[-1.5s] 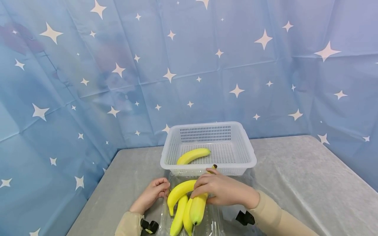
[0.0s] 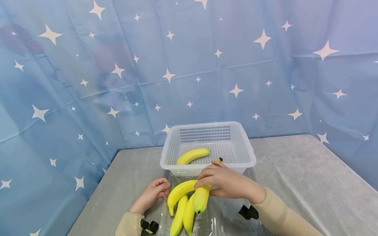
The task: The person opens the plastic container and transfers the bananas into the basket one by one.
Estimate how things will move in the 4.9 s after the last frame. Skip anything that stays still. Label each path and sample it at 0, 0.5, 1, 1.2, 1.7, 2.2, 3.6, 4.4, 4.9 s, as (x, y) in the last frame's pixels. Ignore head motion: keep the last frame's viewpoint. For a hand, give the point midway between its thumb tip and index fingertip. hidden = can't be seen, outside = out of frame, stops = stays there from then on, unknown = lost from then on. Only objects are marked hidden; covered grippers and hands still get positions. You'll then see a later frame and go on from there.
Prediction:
yellow banana: (205, 188) (206, 185) (208, 183) (208, 183) (209, 180) (210, 178) (211, 172) (210, 168) (211, 162)

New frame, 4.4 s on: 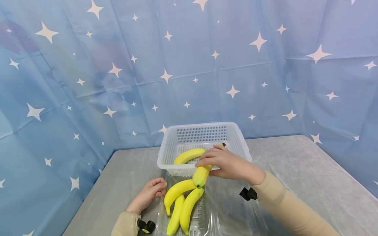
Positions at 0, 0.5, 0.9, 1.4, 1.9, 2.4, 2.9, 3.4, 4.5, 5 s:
yellow banana: (207, 167) (208, 161) (208, 158) (209, 154) (210, 150) (210, 149) (209, 147) (210, 146) (212, 146) (212, 144)
right hand: (208, 171) (209, 166) (210, 163) (210, 157) (211, 153) (210, 153) (209, 151) (210, 150) (212, 150) (214, 148)

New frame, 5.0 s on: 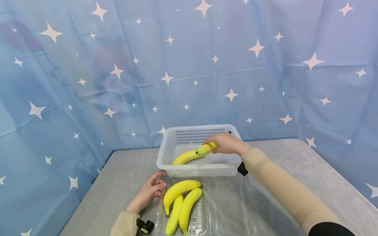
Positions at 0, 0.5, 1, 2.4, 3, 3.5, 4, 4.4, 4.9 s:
yellow banana: (211, 145) (211, 142) (211, 137) (199, 132) (195, 135) (195, 137) (196, 139) (197, 143) (197, 146)
right hand: (213, 149) (212, 146) (212, 141) (201, 134) (198, 137) (200, 139) (200, 141) (199, 146) (201, 146)

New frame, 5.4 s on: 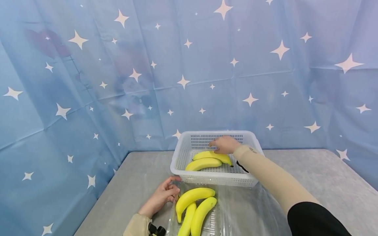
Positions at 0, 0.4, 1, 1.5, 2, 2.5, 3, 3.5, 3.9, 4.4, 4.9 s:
right hand: (216, 150) (217, 148) (216, 143) (210, 174) (204, 208) (203, 215) (207, 220) stops

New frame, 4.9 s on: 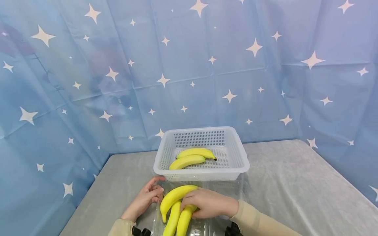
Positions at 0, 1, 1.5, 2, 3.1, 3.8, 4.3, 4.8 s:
yellow banana: (185, 216) (187, 213) (188, 211) (188, 209) (192, 199) (196, 191) (200, 185) (204, 179)
right hand: (191, 214) (192, 211) (192, 211) (192, 209) (197, 199) (202, 191) (205, 186) (209, 180)

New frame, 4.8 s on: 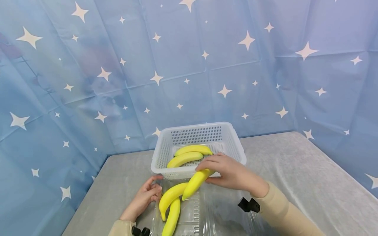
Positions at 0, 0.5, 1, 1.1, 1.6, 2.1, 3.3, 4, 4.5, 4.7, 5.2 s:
yellow banana: (200, 176) (206, 167) (209, 161) (209, 159) (210, 156) (210, 155) (210, 155) (211, 155) (208, 155) stops
right hand: (206, 177) (212, 167) (216, 162) (216, 161) (217, 157) (217, 157) (217, 156) (218, 156) (215, 156) stops

